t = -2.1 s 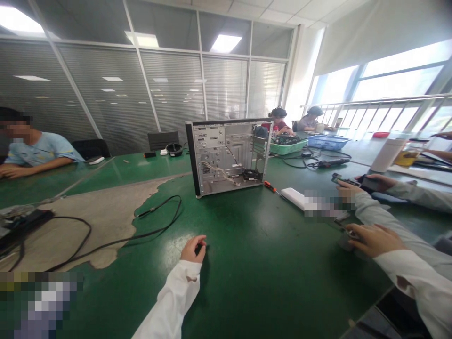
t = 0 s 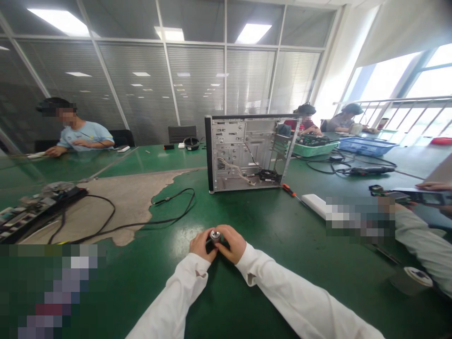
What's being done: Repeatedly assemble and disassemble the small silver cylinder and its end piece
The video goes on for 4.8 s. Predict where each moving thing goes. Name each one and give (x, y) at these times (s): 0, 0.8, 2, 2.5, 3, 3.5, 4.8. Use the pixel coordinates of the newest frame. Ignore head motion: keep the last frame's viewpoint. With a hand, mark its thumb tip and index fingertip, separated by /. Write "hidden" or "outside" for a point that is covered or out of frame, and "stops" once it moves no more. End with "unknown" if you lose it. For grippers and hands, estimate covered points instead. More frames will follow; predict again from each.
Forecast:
small silver cylinder: (215, 239) (217, 237) (225, 230) (228, 227) (228, 225) (221, 233) (217, 234)
left hand: (214, 248)/(213, 229) (216, 248)/(215, 228) (210, 240)/(211, 225) (211, 240)/(211, 225) (211, 240)/(211, 226) (209, 241)/(210, 226) (215, 245)/(215, 234)
right hand: (220, 246)/(214, 232) (221, 244)/(216, 229) (228, 223)/(220, 235) (231, 221)/(222, 232) (231, 223)/(224, 229) (224, 233)/(229, 222) (221, 240)/(219, 224)

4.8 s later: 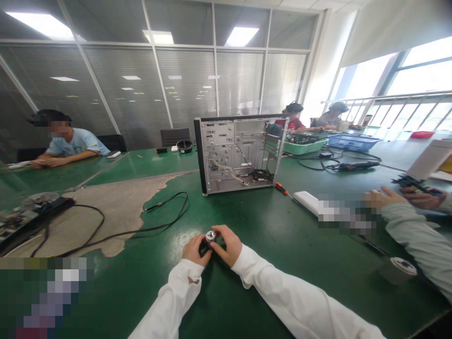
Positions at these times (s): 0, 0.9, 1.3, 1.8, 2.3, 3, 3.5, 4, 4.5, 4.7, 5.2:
tiny metal end piece: hidden (211, 227) (221, 214) (228, 221) (226, 227) (224, 235) (224, 235) (223, 239) stops
right hand: (214, 245)/(212, 229) (214, 229)/(212, 229) (224, 217)/(222, 212) (230, 224)/(226, 218) (227, 232)/(222, 230) (233, 237)/(229, 226) (230, 238)/(224, 230) (229, 244)/(222, 241) (237, 227)/(233, 222) (235, 223)/(234, 228) (235, 225)/(237, 233)

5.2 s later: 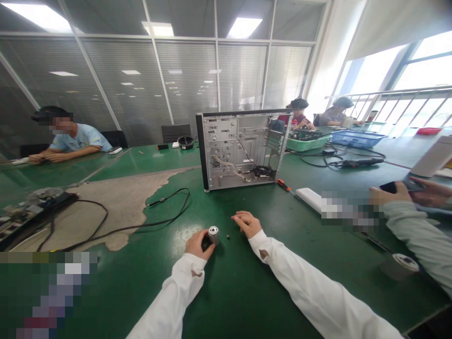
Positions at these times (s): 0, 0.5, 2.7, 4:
small silver cylinder: (213, 235) (214, 235) hidden (387, 264)
right hand: (237, 221)/(239, 228) (236, 227)/(231, 214) (344, 255)/(357, 238) unknown

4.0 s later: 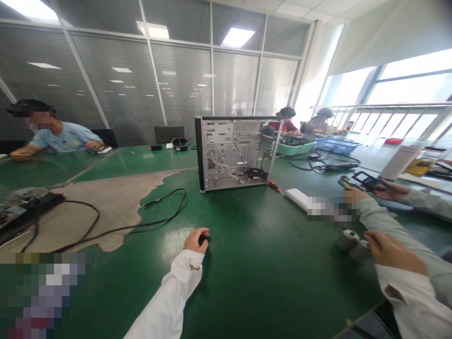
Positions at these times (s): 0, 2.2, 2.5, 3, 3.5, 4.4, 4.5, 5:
small silver cylinder: (347, 240) (344, 239) (289, 228) (213, 235) (213, 234) (214, 233) (215, 229) (214, 228)
left hand: (204, 241)/(208, 231) (203, 241)/(208, 232) (203, 241)/(208, 231) (202, 244)/(208, 231) (202, 245)/(208, 232) (206, 246)/(209, 232) (209, 246)/(210, 231) (214, 242)/(209, 229)

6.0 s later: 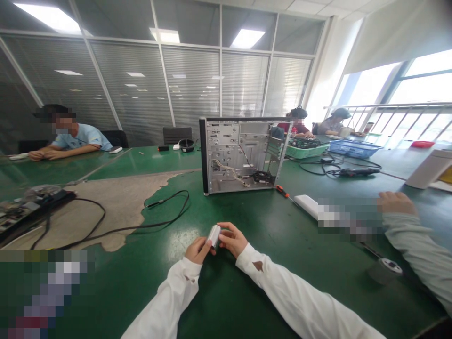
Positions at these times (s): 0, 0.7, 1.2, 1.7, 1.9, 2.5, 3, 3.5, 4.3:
small silver cylinder: (213, 235) (216, 237) (219, 232) (216, 240) (217, 238) (212, 243) stops
left hand: (211, 241)/(215, 248) (212, 245)/(214, 253) (213, 245)/(214, 252) (209, 240)/(212, 250) (212, 244)/(213, 246) (212, 254)/(214, 237) stops
right hand: (220, 237)/(218, 226) (221, 231)/(217, 235) (223, 227)/(215, 234) (221, 235)/(220, 230) (220, 240)/(222, 227) (216, 253)/(214, 231) (218, 253)/(214, 233) (215, 242)/(211, 240) (224, 231)/(222, 230)

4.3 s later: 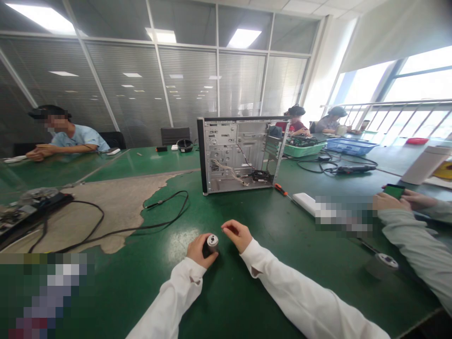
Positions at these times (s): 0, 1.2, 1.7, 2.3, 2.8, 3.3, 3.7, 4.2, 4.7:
small silver cylinder: (213, 244) (212, 244) (212, 244) (212, 244) (212, 245) (212, 244) (217, 252) (299, 273) (402, 284)
tiny metal end piece: (222, 228) (222, 242) stops
left hand: (214, 254)/(213, 237) (214, 254)/(212, 239) (215, 254)/(212, 240) (215, 254)/(212, 240) (215, 254)/(213, 240) (215, 254)/(212, 241) (216, 262)/(217, 248) stops
right hand: (224, 231)/(222, 230) (240, 238)/(235, 231) (240, 238)/(235, 231) (240, 238)/(235, 231) (240, 238)/(235, 231) (236, 243)/(228, 235) (218, 262)/(213, 242) (300, 285)/(295, 263) (388, 282)/(399, 262)

